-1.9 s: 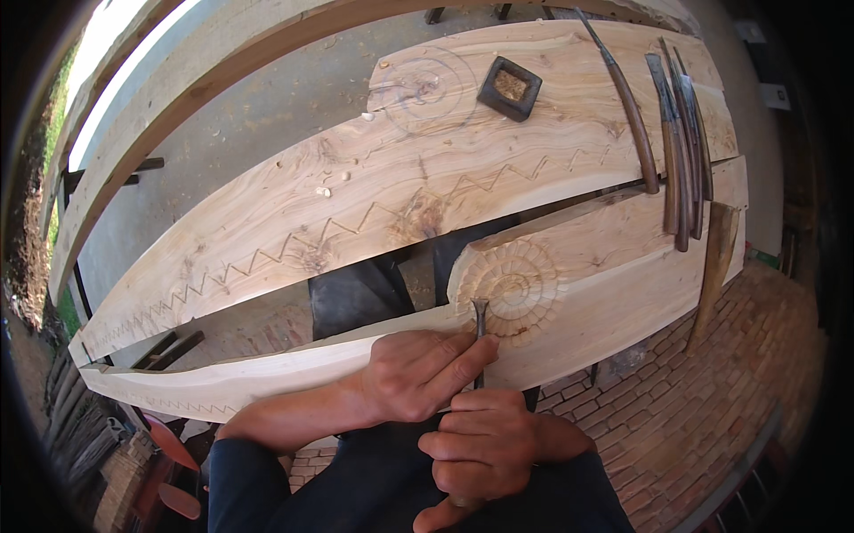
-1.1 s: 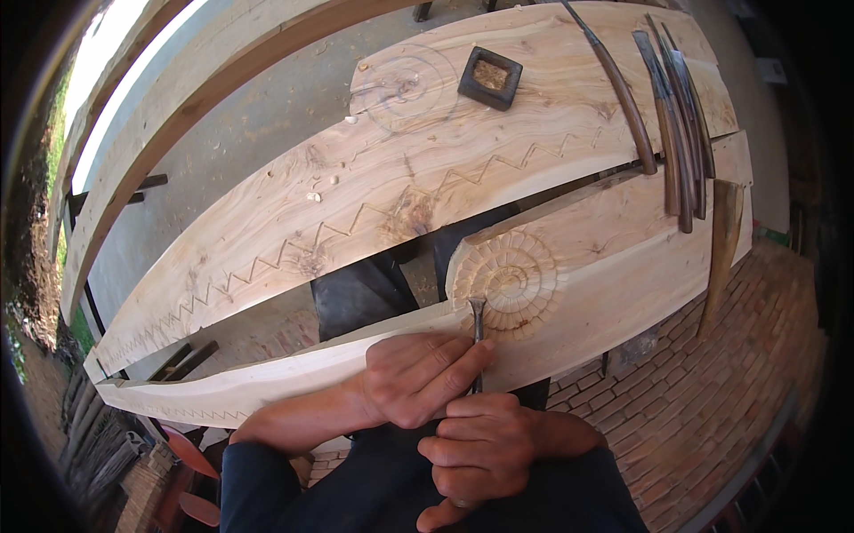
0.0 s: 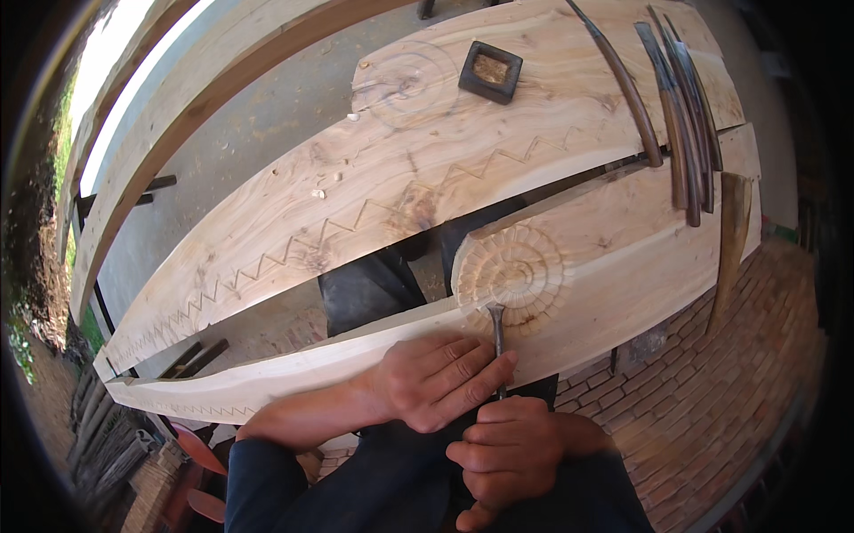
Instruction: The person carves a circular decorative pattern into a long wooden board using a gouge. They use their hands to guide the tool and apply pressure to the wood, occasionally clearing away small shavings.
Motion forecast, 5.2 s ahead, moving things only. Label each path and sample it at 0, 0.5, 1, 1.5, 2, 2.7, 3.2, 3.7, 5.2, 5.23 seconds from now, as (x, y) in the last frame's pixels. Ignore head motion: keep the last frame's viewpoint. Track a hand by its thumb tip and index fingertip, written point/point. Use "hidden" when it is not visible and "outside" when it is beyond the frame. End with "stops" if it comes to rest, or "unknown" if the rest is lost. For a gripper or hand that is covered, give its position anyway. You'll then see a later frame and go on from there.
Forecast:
wood-handled carving gouge: (502, 394) (489, 391) (503, 378) (479, 406) (478, 378) (475, 367) (470, 360) (476, 372) (528, 186) (528, 187)
left hand: (502, 368)/(507, 347) (490, 357)/(495, 339) (481, 349)/(500, 328) (479, 371)/(492, 354) (482, 352)/(500, 324) (474, 358)/(495, 317) (468, 352)/(488, 312) (477, 353)/(496, 323) (504, 245)/(504, 226) (503, 244)/(504, 225)
right hand: (458, 525)/(489, 469) (444, 524)/(475, 470) (481, 523)/(506, 461) (430, 530)/(464, 489) (406, 516)/(456, 456) (404, 513)/(459, 453) (395, 508)/(453, 446) (400, 504)/(455, 452) (574, 36)/(526, 98) (574, 37)/(527, 98)

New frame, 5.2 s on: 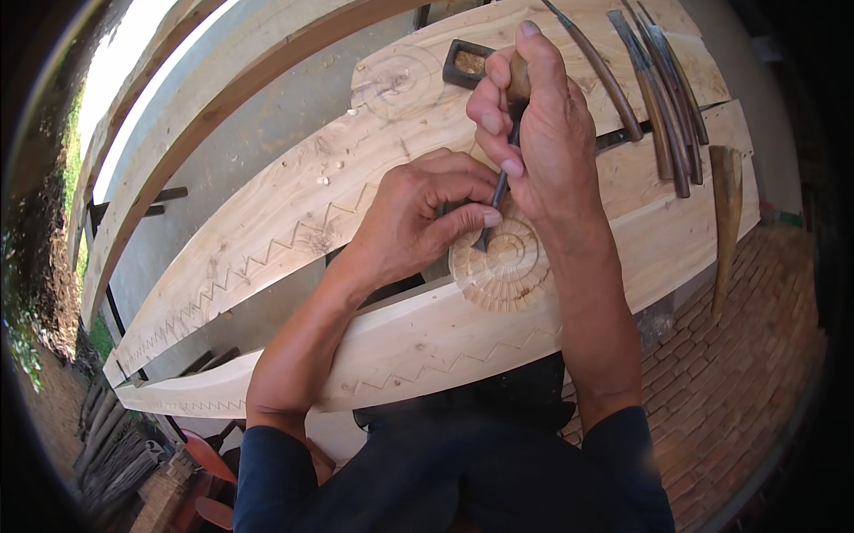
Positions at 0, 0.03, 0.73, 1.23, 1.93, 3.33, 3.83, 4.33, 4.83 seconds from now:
wood-handled carving gouge: (508, 160) (508, 160) (501, 167) (508, 164) (501, 168) (496, 168) (629, 222) (483, 334) (461, 326)
left hand: (494, 220)/(494, 204) (494, 220)/(494, 203) (495, 226)/(492, 207) (490, 231)/(491, 210) (488, 232)/(488, 213) (480, 233)/(486, 211) (474, 273)/(482, 230) (480, 323)/(489, 286) (471, 324)/(484, 284)
right hand: (531, 22)/(497, 81) (531, 23)/(498, 81) (526, 28)/(492, 85) (554, 13)/(507, 79) (523, 32)/(482, 138) (507, 31)/(479, 101) (750, 129)/(699, 161) (373, 484)/(453, 428) (352, 451)/(434, 410)

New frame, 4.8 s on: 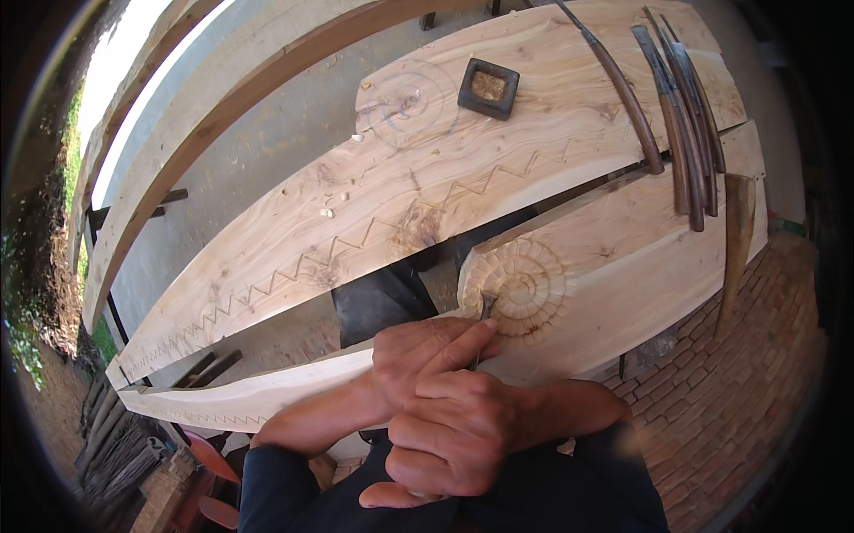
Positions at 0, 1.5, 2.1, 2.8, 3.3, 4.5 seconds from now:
wood-handled carving gouge: (471, 370) (471, 390) (573, 441) (594, 50) (543, 362) (370, 386)
left hand: (479, 360)/(495, 325) (484, 365)/(500, 341) (502, 371)/(500, 357) (502, 418)/(488, 419) (512, 418)/(510, 413) (374, 379)/(375, 339)
right hand: (366, 490)/(443, 452) (373, 480)/(425, 459) outside/(607, 484) outside (475, 350)/(539, 364) (475, 385)/(477, 374)

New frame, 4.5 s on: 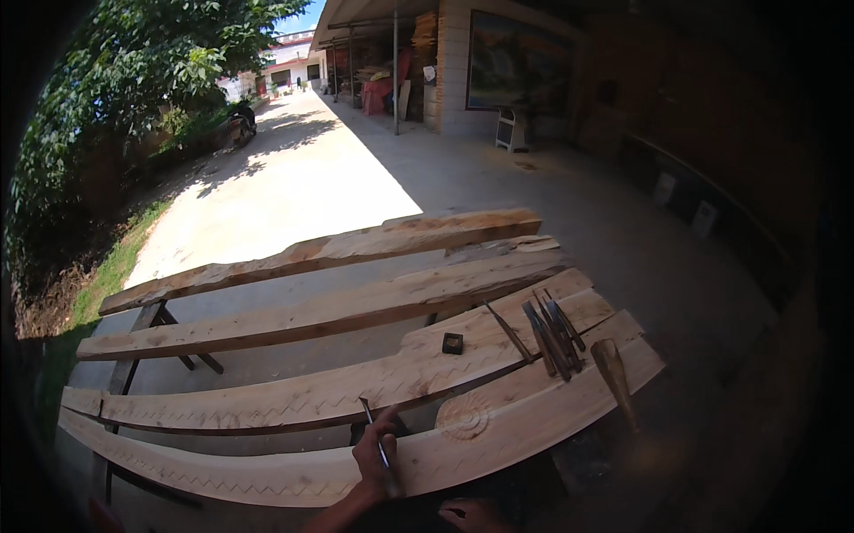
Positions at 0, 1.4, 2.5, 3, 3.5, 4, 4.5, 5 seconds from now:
wood-handled carving gouge: (382, 450) (514, 445) (538, 450) (530, 380) (503, 355) (429, 436) (433, 447) (435, 439)
left hand: (391, 431)/(391, 426) (456, 473)/(445, 447) (478, 494)/(480, 488) (475, 473)/(480, 466) (466, 464)/(468, 459) (446, 453)/(436, 423) (443, 463)/(439, 445) (437, 444)/(442, 434)
right hand: (444, 513)/(446, 510) (514, 470)/(522, 463) (500, 452)/(532, 446) (539, 374)/(525, 378) (505, 347)/(502, 358) (368, 444)/(402, 444) (375, 452)/(406, 450) (381, 454)/(413, 451)

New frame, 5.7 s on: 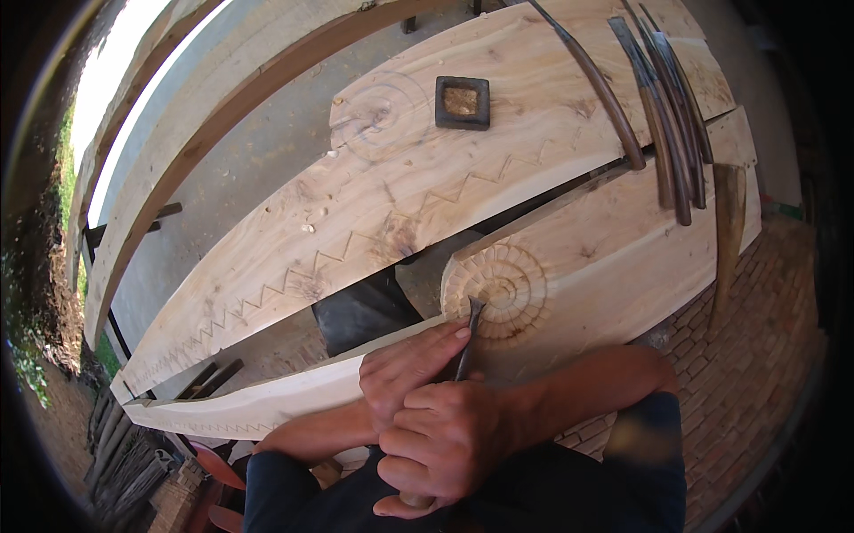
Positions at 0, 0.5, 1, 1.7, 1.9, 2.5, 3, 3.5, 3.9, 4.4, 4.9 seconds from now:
wood-handled carving gouge: (455, 380) (454, 369) (456, 358) (444, 375) (448, 371) (454, 368) (544, 353) (541, 232) (537, 229) (531, 234) (527, 236)
left hand: (473, 373)/(463, 332) (469, 373)/(456, 325) (447, 363)/(449, 318) (463, 363)/(457, 320) (463, 364)/(459, 321) (454, 368)/(459, 316) (443, 302)/(452, 285) (500, 271)/(510, 247) (496, 270)/(511, 244) (494, 269)/(508, 247) (497, 272)/(506, 251)
right hand: (378, 502)/(429, 460) (376, 495)/(425, 448) (382, 492)/(426, 444) (372, 487)/(418, 448) (373, 486)/(420, 444) (381, 490)/(426, 442) (684, 358)/(541, 311) (646, 101)/(578, 172) (628, 97)/(572, 182) (621, 93)/(567, 183) (613, 110)/(550, 197)

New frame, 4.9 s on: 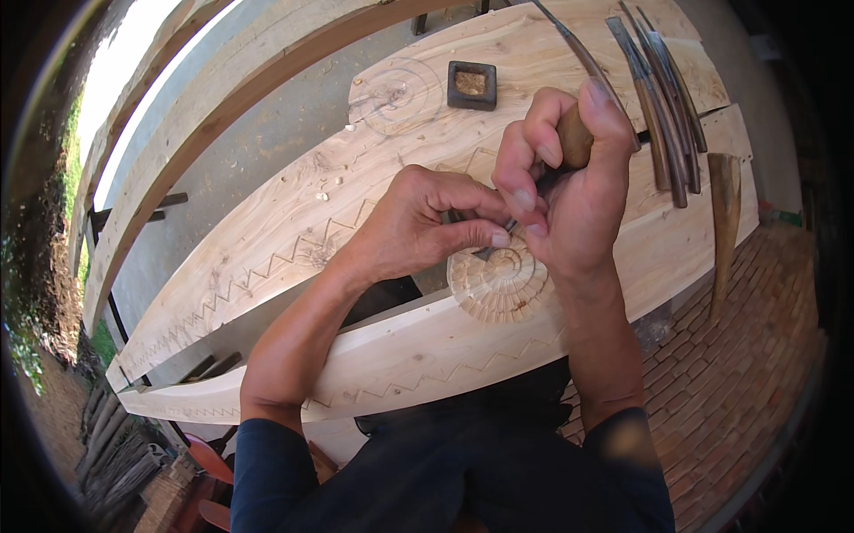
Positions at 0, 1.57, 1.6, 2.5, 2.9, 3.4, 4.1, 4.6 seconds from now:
wood-handled carving gouge: (531, 197) (523, 195) (523, 195) (524, 188) (536, 185) (531, 184) (569, 208) (541, 190)
right hand: (600, 77)/(551, 154) (579, 57)/(542, 140) (579, 58)/(542, 140) (588, 44)/(550, 114) (603, 50)/(559, 117) (596, 55)/(558, 124) (658, 133)/(582, 176) (619, 66)/(561, 132)

